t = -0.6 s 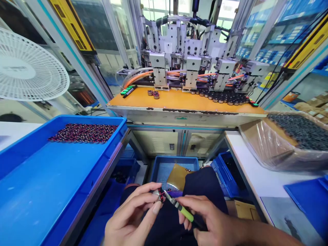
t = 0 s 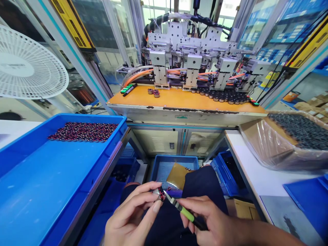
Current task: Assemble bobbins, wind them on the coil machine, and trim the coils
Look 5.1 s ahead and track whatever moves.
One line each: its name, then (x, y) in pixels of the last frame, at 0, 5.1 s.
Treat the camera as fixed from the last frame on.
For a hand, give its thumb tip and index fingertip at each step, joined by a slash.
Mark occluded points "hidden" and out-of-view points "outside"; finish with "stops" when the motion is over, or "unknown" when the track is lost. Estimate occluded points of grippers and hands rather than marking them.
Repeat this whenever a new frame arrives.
green and black handled cutting pliers: (183, 211) (183, 97)
left hand: (157, 203)/(160, 200) (114, 113)/(107, 103)
right hand: (195, 239)/(177, 228) (181, 100)/(184, 98)

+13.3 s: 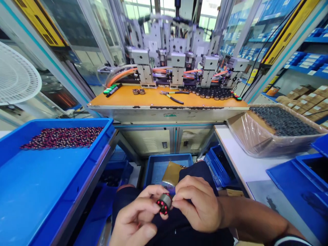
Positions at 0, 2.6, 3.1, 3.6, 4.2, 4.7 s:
red wire-wound coil: (164, 204) (153, 218) (158, 203) (164, 220) (156, 202) (157, 196)
left hand: (155, 228)/(158, 217) outside/(137, 217) (154, 225)/(154, 206) (152, 213)/(168, 209) (156, 208)/(145, 202) (157, 204)/(147, 200)

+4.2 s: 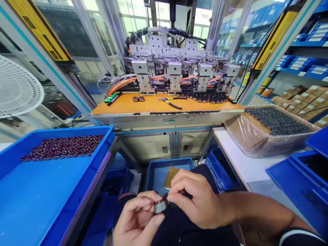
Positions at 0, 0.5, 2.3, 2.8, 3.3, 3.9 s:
green and black handled cutting pliers: (171, 102) (171, 102) (171, 102) (171, 102) (171, 104) (181, 203)
red wire-wound coil: (160, 205) (161, 200) (172, 198) (148, 194) (126, 191) (148, 189)
right hand: (170, 196)/(173, 202) (163, 210)/(170, 208) (180, 200)/(179, 192) (168, 130)/(170, 126) (169, 110)/(174, 106) (190, 228)/(171, 196)

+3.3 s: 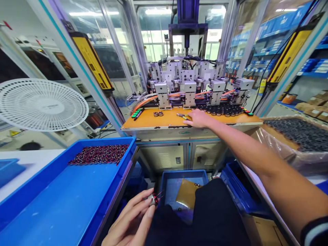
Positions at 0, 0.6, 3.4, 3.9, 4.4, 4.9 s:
green and black handled cutting pliers: (187, 118) (201, 218) (201, 217) (185, 118) (183, 112) (180, 114)
red wire-wound coil: (153, 200) (173, 199) hidden hidden (53, 229) (101, 168)
left hand: (153, 206)/(154, 200) (169, 209)/(174, 203) unknown
right hand: (184, 123)/(189, 119) outside/(191, 210) outside/(199, 243) (191, 129)/(186, 115) (186, 117)/(187, 111) (185, 116)/(185, 113)

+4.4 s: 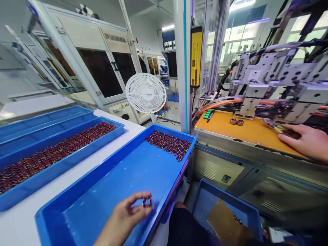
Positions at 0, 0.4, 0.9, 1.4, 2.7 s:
green and black handled cutting pliers: (280, 129) (274, 130) (288, 131) (301, 131) outside
red wire-wound coil: (147, 202) (170, 156) (176, 156) hidden (237, 200)
red wire-wound coil: (233, 122) (233, 122) (233, 122) (233, 122) outside
left hand: (153, 203)/(151, 195) (176, 157)/(174, 155) (182, 159)/(176, 152) unknown
right hand: (280, 136)/(281, 128) (280, 135)/(279, 131) (275, 134)/(277, 132) (275, 135)/(278, 131) outside

